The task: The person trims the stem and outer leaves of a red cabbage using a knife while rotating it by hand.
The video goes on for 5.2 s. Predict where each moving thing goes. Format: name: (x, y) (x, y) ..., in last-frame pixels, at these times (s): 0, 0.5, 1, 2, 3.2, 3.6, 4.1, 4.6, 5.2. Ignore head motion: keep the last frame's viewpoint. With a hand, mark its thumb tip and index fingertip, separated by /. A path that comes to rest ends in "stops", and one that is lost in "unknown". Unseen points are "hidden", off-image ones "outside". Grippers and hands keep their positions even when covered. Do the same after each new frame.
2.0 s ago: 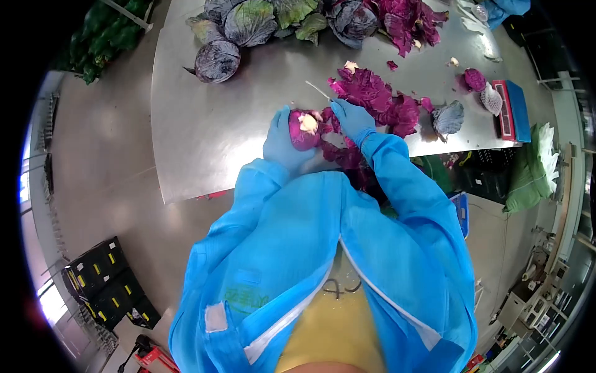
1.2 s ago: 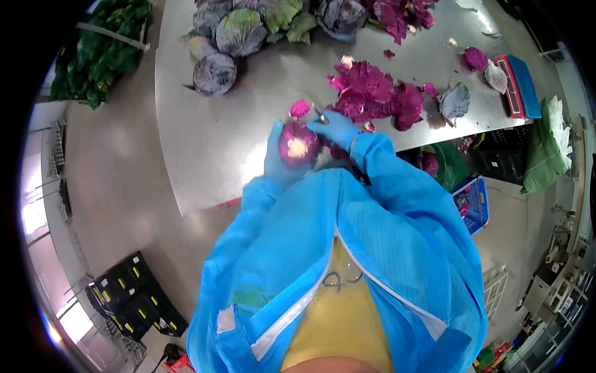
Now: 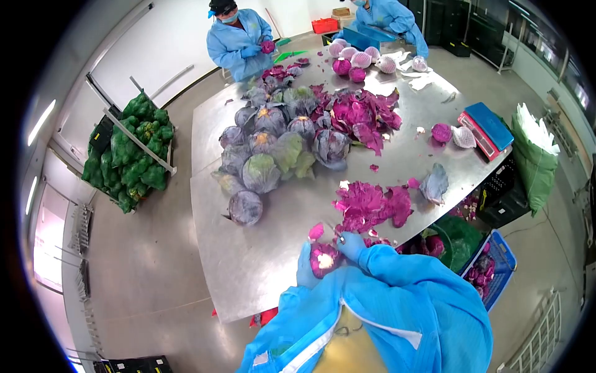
peeled red cabbage: (324, 259) (307, 249) (311, 249) (309, 247) (309, 246) (309, 247) (305, 245) (309, 252) (308, 255)
curved knife: (336, 234) (356, 207) (322, 231) (341, 206) (338, 221) (324, 237) (351, 232) (318, 221) (315, 224)
left hand: (309, 251)/(316, 245) (322, 257)/(290, 243) (326, 260)/(293, 239) (320, 258)/(292, 237) (320, 258)/(292, 236) (320, 257)/(293, 236) (311, 252)/(291, 240) (321, 267)/(290, 241) (321, 265)/(301, 246)
right hand: (336, 241)/(340, 241) (347, 210)/(352, 210) (324, 252)/(320, 234) (335, 228)/(337, 224) (331, 235)/(336, 227) (322, 245)/(321, 233) (344, 236)/(347, 233) (316, 231)/(320, 236) (320, 238)/(327, 237)

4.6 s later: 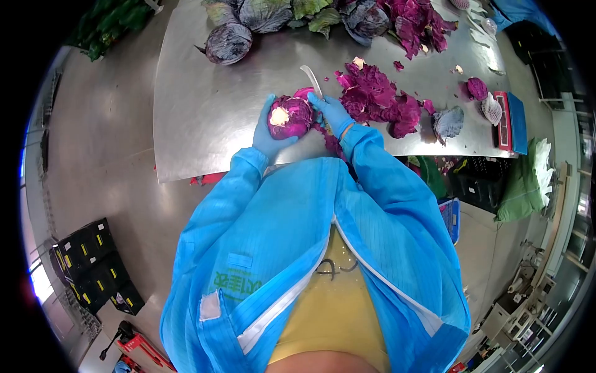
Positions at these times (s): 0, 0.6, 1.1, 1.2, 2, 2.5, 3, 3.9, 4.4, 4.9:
curved knife: (316, 86) (309, 88) (344, 96) (350, 73) (312, 108) (319, 111) (316, 100) (304, 120) (310, 99) (317, 103)
torn magenta leaf strip: hidden hidden (326, 106) (336, 83) (301, 48) stops
left hand: (297, 140)/(272, 96) (300, 138)/(283, 107) (302, 131)/(275, 106) (301, 125)/(277, 106) (294, 120)/(277, 105) (304, 120)/(283, 105) (304, 122)/(285, 103) (313, 126)/(279, 104) (311, 127)/(281, 105) (311, 130)/(288, 103)
right hand: (307, 96)/(309, 103) (309, 106)/(316, 108) (332, 104)/(337, 90) (337, 88)/(348, 70) (303, 119)/(306, 99) (313, 114)/(314, 107) (306, 127)/(312, 89) (316, 124)/(323, 117) (308, 122)/(303, 96) (306, 110)/(306, 101)

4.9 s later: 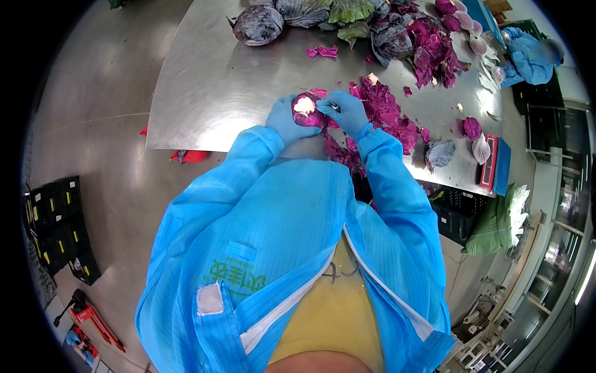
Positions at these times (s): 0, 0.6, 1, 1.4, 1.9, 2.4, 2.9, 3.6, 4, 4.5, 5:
peeled red cabbage: (309, 111) (309, 110) (311, 113) (311, 112) (311, 113) (308, 112) (310, 112) (286, 112) (285, 109) (286, 111) (290, 118)
curved knife: (332, 105) (322, 97) (330, 90) (338, 94) (338, 89) (333, 101) (357, 82) (318, 90) (319, 103) (321, 103) (339, 111)
left hand: (319, 130)/(302, 98) (319, 129)/(299, 100) (316, 131)/(302, 99) (318, 131)/(296, 97) (318, 133)/(294, 97) (317, 131)/(294, 96) (318, 129)/(297, 97) (296, 117)/(268, 96) (294, 109)/(271, 100) (293, 107)/(267, 102) (286, 97)/(296, 105)
right hand: (319, 109)/(322, 101) (314, 117)/(320, 102) (319, 111)/(324, 104) (324, 106)/(329, 101) (320, 110)/(320, 109) (320, 103)/(323, 99) (339, 94)/(337, 90) (310, 108)/(310, 105) (303, 118)/(312, 115) (306, 123)/(311, 116) (323, 108)/(338, 101)

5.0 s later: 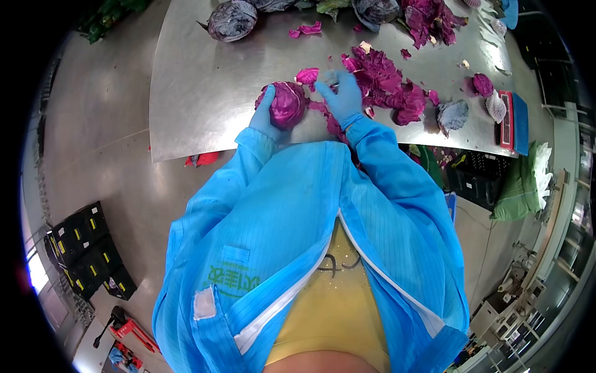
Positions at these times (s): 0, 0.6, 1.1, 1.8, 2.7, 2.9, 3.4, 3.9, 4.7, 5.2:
peeled red cabbage: (282, 104) (278, 97) (285, 96) (287, 97) (278, 113) (275, 114) (266, 108) (276, 102) stops
curved knife: (332, 87) (306, 94) (319, 99) (319, 91) (303, 93) (302, 92) (350, 70) (278, 92) (322, 79) (297, 92)
left hand: (271, 84)/(287, 90) (281, 93)/(262, 91) (293, 96)/(263, 89) (297, 100)/(268, 84) (289, 117)/(258, 99) (280, 115)/(260, 102) (243, 102)/(268, 100) (250, 98)/(282, 96) (261, 101)/(276, 92) (286, 117)/(255, 83)
right hand: (315, 87)/(331, 76) (300, 105)/(305, 87) (310, 99)/(314, 96) (314, 95)/(318, 86) (293, 117)/(301, 100) (294, 115)/(297, 101) (327, 85)/(345, 77) (278, 121)/(292, 94) (318, 99)/(325, 85) (298, 101)/(304, 82)

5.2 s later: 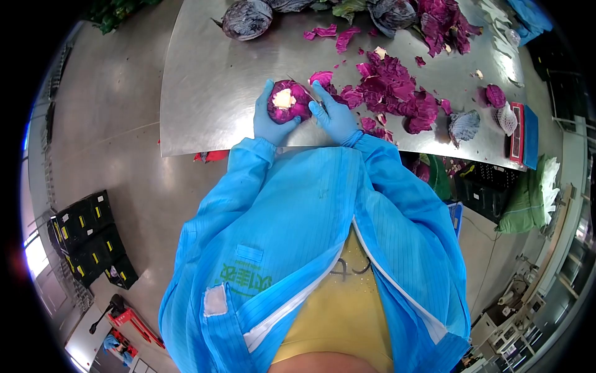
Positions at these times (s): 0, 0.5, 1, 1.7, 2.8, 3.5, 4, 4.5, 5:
peeled red cabbage: (289, 103) (289, 105) (292, 104) (303, 99) (309, 97) (307, 101) (310, 110) (310, 114) (311, 120)
curved knife: (310, 95) (307, 99) (301, 99) (307, 85) (320, 87) (332, 79) (309, 56) (304, 64) (322, 43)
broad magenta cabbage leaf: hidden hidden hidden hidden hidden (318, 82) (314, 78) (304, 78) (323, 69)
left hand: (298, 119)/(268, 83) (300, 124)/(270, 87) (305, 123)/(275, 84) (312, 118)/(289, 74) (312, 117)/(293, 73) (311, 123)/(291, 79) (311, 130)/(300, 84) (307, 137)/(304, 92) (305, 144)/(311, 109)
right hand: (311, 104)/(318, 85) (308, 107)/(310, 87) (307, 111)/(310, 89) (317, 101)/(320, 84) (321, 96)/(325, 85) (320, 92)/(322, 80) (321, 70)/(322, 64) (306, 69)/(305, 61) (326, 58)/(331, 51)

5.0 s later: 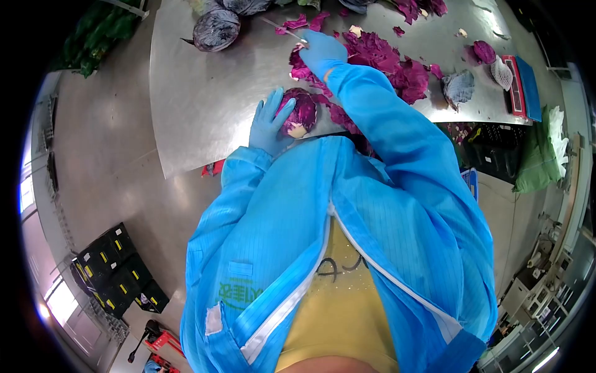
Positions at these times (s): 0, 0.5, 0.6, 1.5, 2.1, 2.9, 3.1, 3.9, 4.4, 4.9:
peeled red cabbage: (298, 112) (282, 110) (280, 110) (280, 109) (281, 109) (278, 107) (278, 106) (271, 103) stops
curved knife: (292, 35) (307, 73) (306, 76) (296, 76) (292, 77) (294, 92) (306, 99) (278, 82) (277, 80) (287, 86)
broad magenta cabbage leaf: (300, 60) (299, 45) stops
left hand: (298, 137)/(295, 101) (293, 131)/(259, 95) (294, 130)/(256, 95) (290, 130)/(258, 95) (290, 130)/(260, 94) (291, 127)/(258, 90) (288, 127)/(258, 88) (280, 123)/(254, 86) stops
right hand: (299, 48)/(303, 40) (305, 90)/(305, 92) (302, 92)/(302, 97) (294, 91)/(301, 97) (295, 97)/(301, 98) (298, 106)/(292, 92) (298, 106)/(292, 94) (290, 104)/(285, 91) (287, 104)/(285, 91) (296, 102)/(296, 90)

